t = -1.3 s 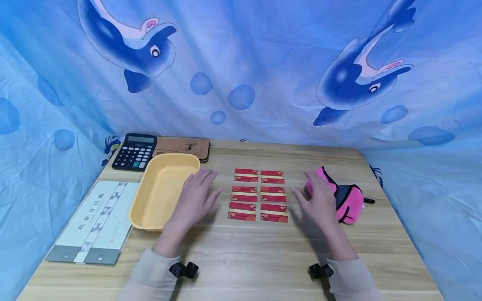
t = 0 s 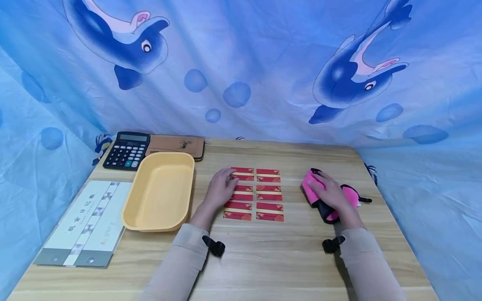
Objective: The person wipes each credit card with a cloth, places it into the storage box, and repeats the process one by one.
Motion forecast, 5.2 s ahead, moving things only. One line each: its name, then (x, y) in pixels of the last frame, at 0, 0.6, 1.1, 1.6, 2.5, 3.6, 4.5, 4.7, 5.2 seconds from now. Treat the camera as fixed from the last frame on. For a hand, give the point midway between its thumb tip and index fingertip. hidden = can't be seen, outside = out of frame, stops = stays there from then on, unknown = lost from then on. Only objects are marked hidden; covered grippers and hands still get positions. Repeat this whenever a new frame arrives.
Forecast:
pink and black cloth: (328, 196) (328, 197) (328, 197) (326, 196) (317, 189) (285, 184) (275, 182) (287, 178) (276, 178)
red credit card with gold stripe: (243, 174) (243, 175) (240, 176) (239, 175) (249, 168) (268, 171) (274, 166) (270, 169) (277, 163)
left hand: (233, 175) (233, 172) (231, 177) (231, 174) (239, 167) (260, 170) (261, 170) (257, 168) (263, 170)
right hand: (309, 178) (305, 184) (309, 183) (309, 183) (311, 175) (272, 174) (266, 176) (278, 169) (266, 172)

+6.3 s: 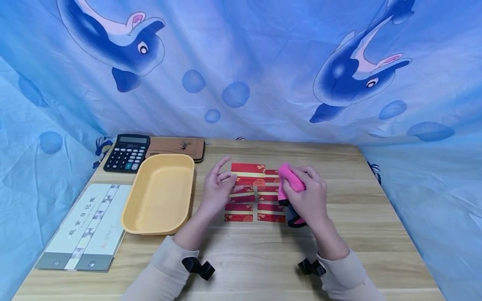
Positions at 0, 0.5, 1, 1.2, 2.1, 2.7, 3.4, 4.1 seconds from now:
pink and black cloth: (291, 186) (290, 187) (286, 186) (282, 181) (264, 171) (267, 170) (279, 172) (295, 175)
red credit card with gold stripe: (248, 175) (246, 170) (250, 163) (253, 162) (256, 156) (257, 157) (259, 165) (236, 161)
left hand: (231, 167) (227, 172) (232, 164) (236, 161) (248, 164) (252, 166) (245, 168) (220, 161)
right hand: (283, 174) (282, 175) (278, 173) (273, 167) (257, 162) (257, 162) (270, 162) (289, 164)

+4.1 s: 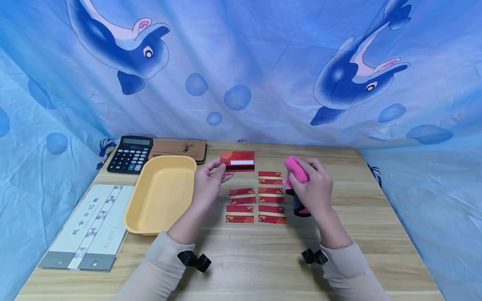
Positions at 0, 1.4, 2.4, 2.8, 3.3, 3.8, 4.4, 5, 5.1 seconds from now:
pink and black cloth: (296, 176) (310, 181) (309, 182) (312, 182) (313, 183) (314, 184) (314, 184) stops
red credit card with gold stripe: (237, 161) (178, 159) (177, 178) stops
left hand: (221, 162) (157, 162) (156, 174) (172, 160) (219, 160) (243, 171) (254, 175) (259, 174) (260, 174)
right hand: (289, 165) (304, 170) (304, 170) (306, 170) (308, 170) (309, 172) stops

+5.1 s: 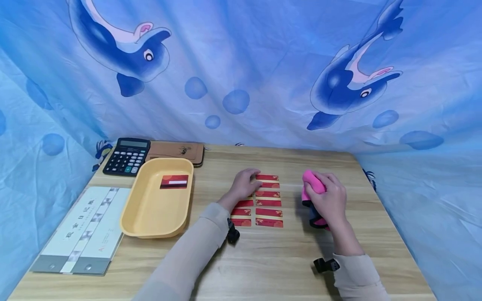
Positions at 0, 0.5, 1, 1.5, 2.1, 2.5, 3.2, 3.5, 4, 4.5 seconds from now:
pink and black cloth: (313, 190) (315, 191) (312, 190) (306, 189) (297, 188) (283, 185) (261, 185) (268, 184) (263, 188) (274, 185)
red credit card with gold stripe: (267, 181) (265, 180) (259, 173) (259, 163) (253, 168) (256, 174) (267, 168) (255, 176) stops
left hand: (257, 177) (257, 178) (252, 171) (250, 165) (243, 168) (241, 173) (251, 176) (247, 177) (255, 180) (246, 180)
right hand: (307, 178) (309, 179) (306, 179) (300, 177) (290, 177) (274, 173) (253, 177) (259, 175) (254, 179) (266, 174)

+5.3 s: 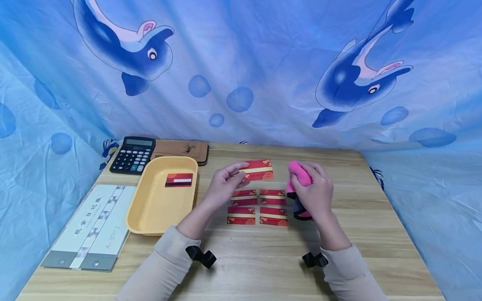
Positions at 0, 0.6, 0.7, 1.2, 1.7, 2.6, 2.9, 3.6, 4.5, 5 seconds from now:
pink and black cloth: (299, 181) (300, 182) (299, 182) (284, 182) (272, 179) (277, 178) (265, 181) (292, 179) (307, 183) (312, 185)
red credit card with gold stripe: (256, 171) (252, 167) (251, 166) (258, 169) (261, 169) (263, 170) (281, 167) (266, 173) (236, 164) (209, 160)
left hand: (242, 169) (237, 170) (238, 170) (243, 171) (255, 175) (257, 176) (259, 176) (249, 175) (218, 165) (191, 160)
right hand: (292, 169) (294, 169) (292, 169) (276, 170) (263, 169) (269, 168) (256, 173) (284, 167) (302, 170) (306, 173)

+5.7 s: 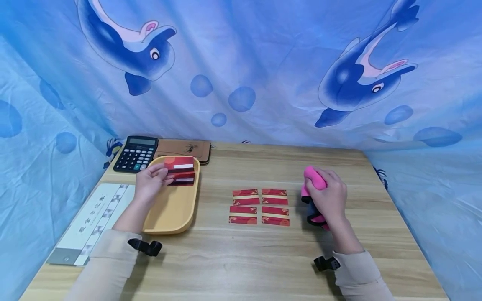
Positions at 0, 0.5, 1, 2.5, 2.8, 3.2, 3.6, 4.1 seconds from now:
red credit card with gold stripe: (179, 165) (182, 176) stops
red credit card with gold stripe: (246, 196) (246, 196) (246, 196) (246, 196) (245, 199) (243, 194) (243, 194) (240, 188)
left hand: (159, 166) (163, 176) (170, 166) (238, 187) (240, 194) (239, 195) (238, 196) (232, 184)

